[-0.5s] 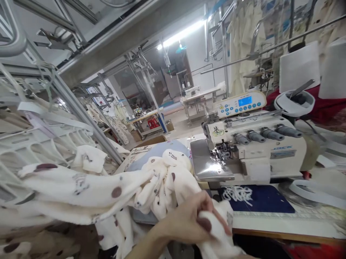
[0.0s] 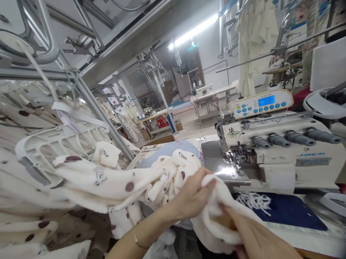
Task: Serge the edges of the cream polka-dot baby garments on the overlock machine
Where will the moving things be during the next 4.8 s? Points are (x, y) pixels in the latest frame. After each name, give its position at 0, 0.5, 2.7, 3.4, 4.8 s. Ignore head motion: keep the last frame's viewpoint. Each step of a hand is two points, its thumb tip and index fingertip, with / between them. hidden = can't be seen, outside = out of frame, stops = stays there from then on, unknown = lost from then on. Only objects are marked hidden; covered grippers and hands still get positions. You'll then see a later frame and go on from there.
cream polka-dot baby garment: (170, 186) (169, 175) (174, 174) (185, 169) (175, 171)
white elastic band loop: (335, 204) (335, 204) (335, 204) (335, 204) (230, 187)
left hand: (212, 181)/(214, 182) (163, 147)/(166, 141) (203, 186)/(210, 169) (233, 180)/(226, 183) (223, 163)/(232, 168)

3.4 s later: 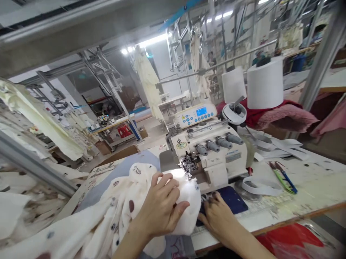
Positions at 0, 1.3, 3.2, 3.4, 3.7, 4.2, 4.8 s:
cream polka-dot baby garment: (132, 205) (118, 213) (130, 206) (128, 206) (131, 203) (128, 203) (123, 204)
white elastic band loop: (261, 187) (185, 204) (187, 200) (191, 197) (188, 190) (185, 185) (183, 181)
left hand: (184, 201)/(179, 205) (174, 184)/(182, 187) (178, 181)/(177, 185) (182, 179)/(177, 184) (182, 174)/(171, 176) (173, 168)/(171, 172) (173, 162)/(173, 169)

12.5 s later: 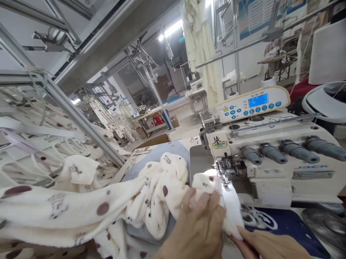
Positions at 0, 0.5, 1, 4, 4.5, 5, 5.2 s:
cream polka-dot baby garment: (151, 194) (154, 194) (155, 198) (110, 109) stops
cream polka-dot baby garment: hidden hidden hidden (88, 249) (126, 206) (154, 192) (147, 198)
white elastic band loop: (231, 205) (224, 188) (207, 190) hidden hidden hidden hidden
left hand: (224, 227)/(225, 213) (214, 194)/(214, 196) (225, 222)/(221, 210) outside (107, 151)/(113, 153) (160, 169)/(146, 165) (155, 170)/(146, 165)

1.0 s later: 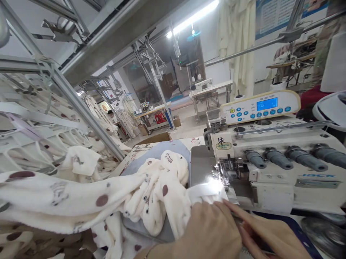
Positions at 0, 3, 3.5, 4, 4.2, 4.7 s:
cream polka-dot baby garment: (154, 194) (115, 103) stops
cream polka-dot baby garment: hidden (78, 244) (119, 207) (151, 189) (143, 195) (126, 200)
left hand: (223, 223)/(220, 211) outside (111, 144)/(116, 147) (160, 167)/(146, 162) (155, 166)/(146, 161) (177, 211)/(168, 216)

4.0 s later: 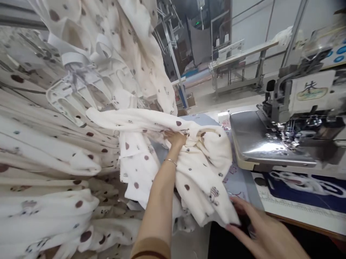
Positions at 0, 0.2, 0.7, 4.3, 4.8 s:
cream polka-dot baby garment: (181, 155) (181, 155) (177, 151) (206, 138) (206, 138)
white elastic band loop: hidden hidden hidden outside (320, 179)
left hand: (188, 135)/(173, 131) (186, 133)/(174, 130) (235, 162)/(225, 167) (342, 163)/(339, 160) (334, 157)/(327, 154)

